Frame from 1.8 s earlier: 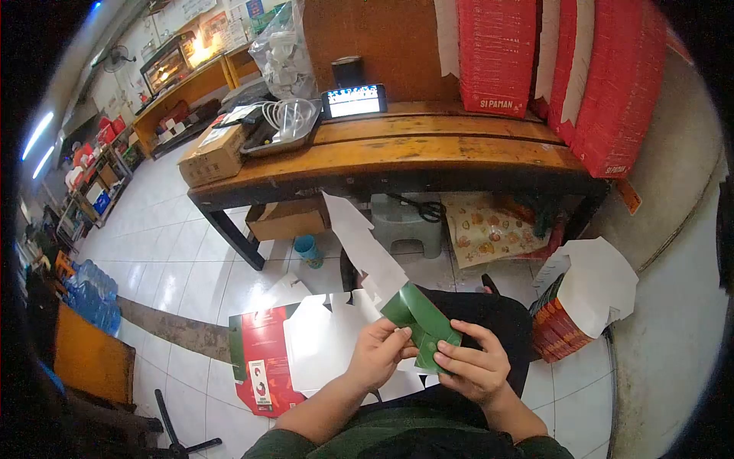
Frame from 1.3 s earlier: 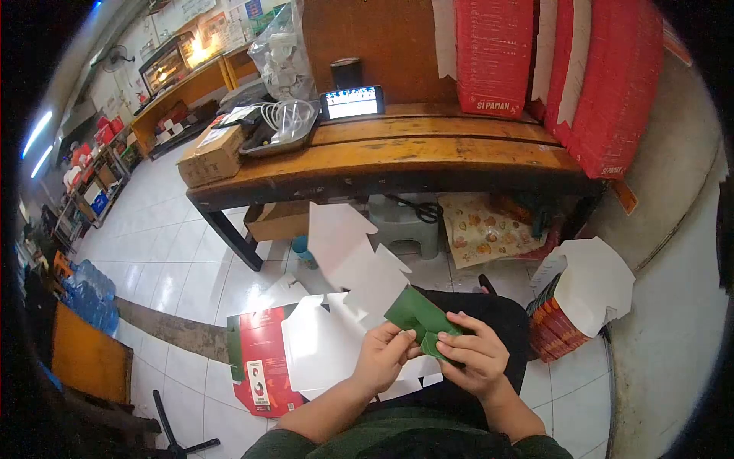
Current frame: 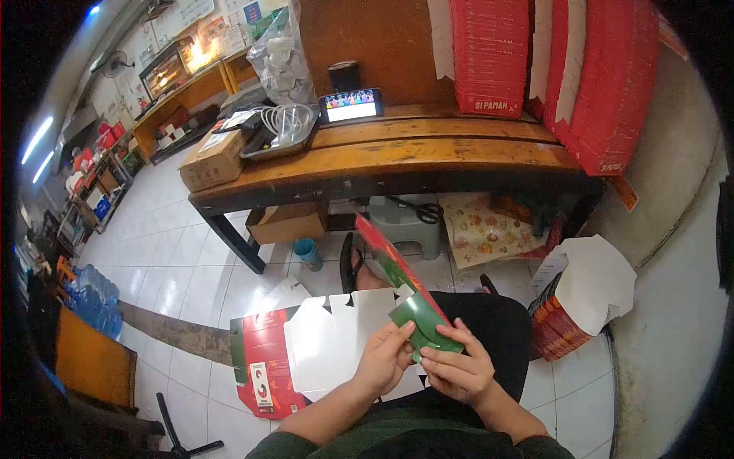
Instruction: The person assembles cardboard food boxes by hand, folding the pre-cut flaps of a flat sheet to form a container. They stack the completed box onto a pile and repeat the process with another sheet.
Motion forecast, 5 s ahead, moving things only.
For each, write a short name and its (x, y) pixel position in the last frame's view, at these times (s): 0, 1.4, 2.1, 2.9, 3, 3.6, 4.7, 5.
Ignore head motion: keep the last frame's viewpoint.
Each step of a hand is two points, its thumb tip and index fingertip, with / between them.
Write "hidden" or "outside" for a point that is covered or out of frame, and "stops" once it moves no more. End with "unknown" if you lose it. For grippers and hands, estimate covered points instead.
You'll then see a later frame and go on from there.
red and green cardboard food box: (407, 287) (465, 285) (441, 289) (404, 329) (401, 298) (388, 316) (393, 320) (399, 320)
left hand: (405, 324)/(420, 321) (421, 348)/(430, 338) (424, 350)/(425, 334) (408, 344)/(399, 292) (371, 318)/(385, 292) (395, 330)/(407, 311) (404, 353)/(403, 313) (408, 357)/(408, 316)
right hand: (429, 368)/(427, 361) (478, 318)/(470, 306) (442, 334)/(445, 322) (432, 366)/(431, 335) (423, 371)/(414, 350) (429, 358)/(431, 339) (431, 337)/(434, 325) (425, 353)/(422, 340)

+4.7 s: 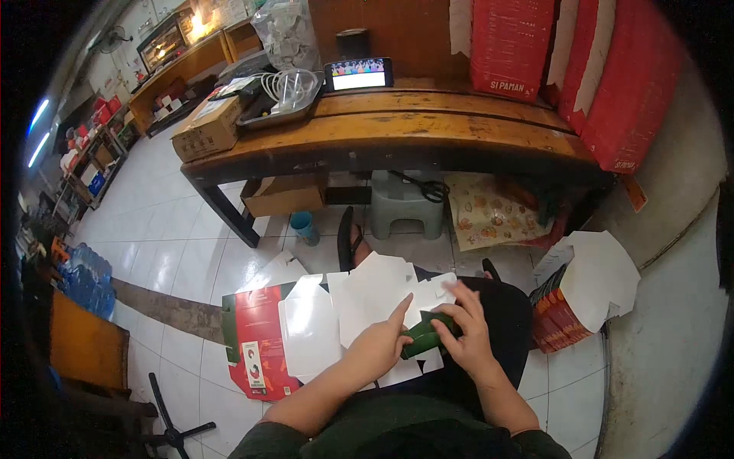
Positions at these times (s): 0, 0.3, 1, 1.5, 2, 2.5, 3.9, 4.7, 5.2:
red and green cardboard food box: (396, 304) (402, 304) (609, 258) (596, 289) (596, 293) (591, 294) (585, 289) stops
flat die-cut cardboard box sheet: (319, 329) (319, 329) (319, 329) (319, 329) (319, 329) (319, 329) (319, 329) (363, 315) (356, 295)
left hand: (406, 340)/(407, 297) (410, 344)/(412, 301) (520, 291)/(543, 278) (551, 299)/(561, 287) (556, 284)/(569, 274) (564, 265)/(562, 262) (475, 257)/(467, 239) (390, 298)/(398, 283) (376, 296)/(365, 269)
right hand: (436, 324)/(440, 312) (428, 341)/(426, 327) (602, 329)/(610, 328) (587, 333)/(595, 340) (612, 334)/(612, 307) (609, 332)/(612, 309) (616, 337)/(617, 319) (476, 315)/(491, 273) (478, 302)/(470, 296)

